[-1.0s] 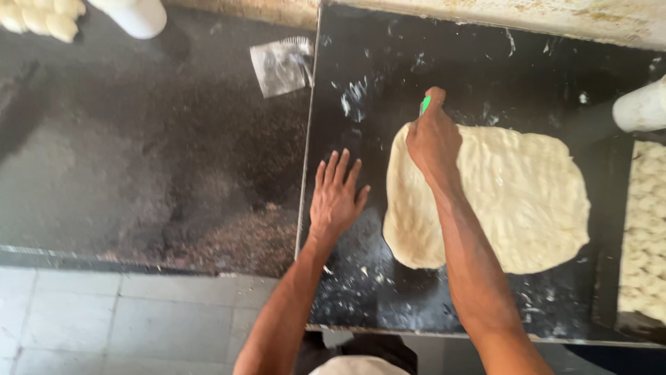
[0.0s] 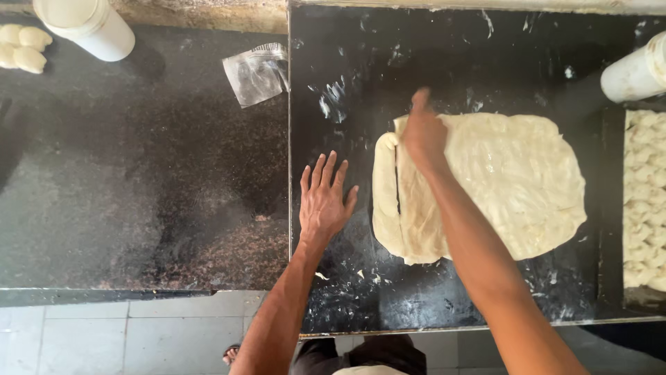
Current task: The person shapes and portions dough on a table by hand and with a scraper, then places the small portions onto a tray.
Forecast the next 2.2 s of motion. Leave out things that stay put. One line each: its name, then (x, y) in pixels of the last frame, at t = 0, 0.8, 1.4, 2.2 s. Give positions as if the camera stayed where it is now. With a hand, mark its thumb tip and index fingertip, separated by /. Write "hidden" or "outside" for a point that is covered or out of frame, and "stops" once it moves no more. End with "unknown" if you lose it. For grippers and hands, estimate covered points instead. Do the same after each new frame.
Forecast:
green-handled dough cutter: (412, 107) (456, 93) (434, 194) (452, 188)
right hand: (414, 112)/(421, 84) (442, 111)/(451, 89) (435, 205)/(443, 177) (450, 194)/(461, 170)

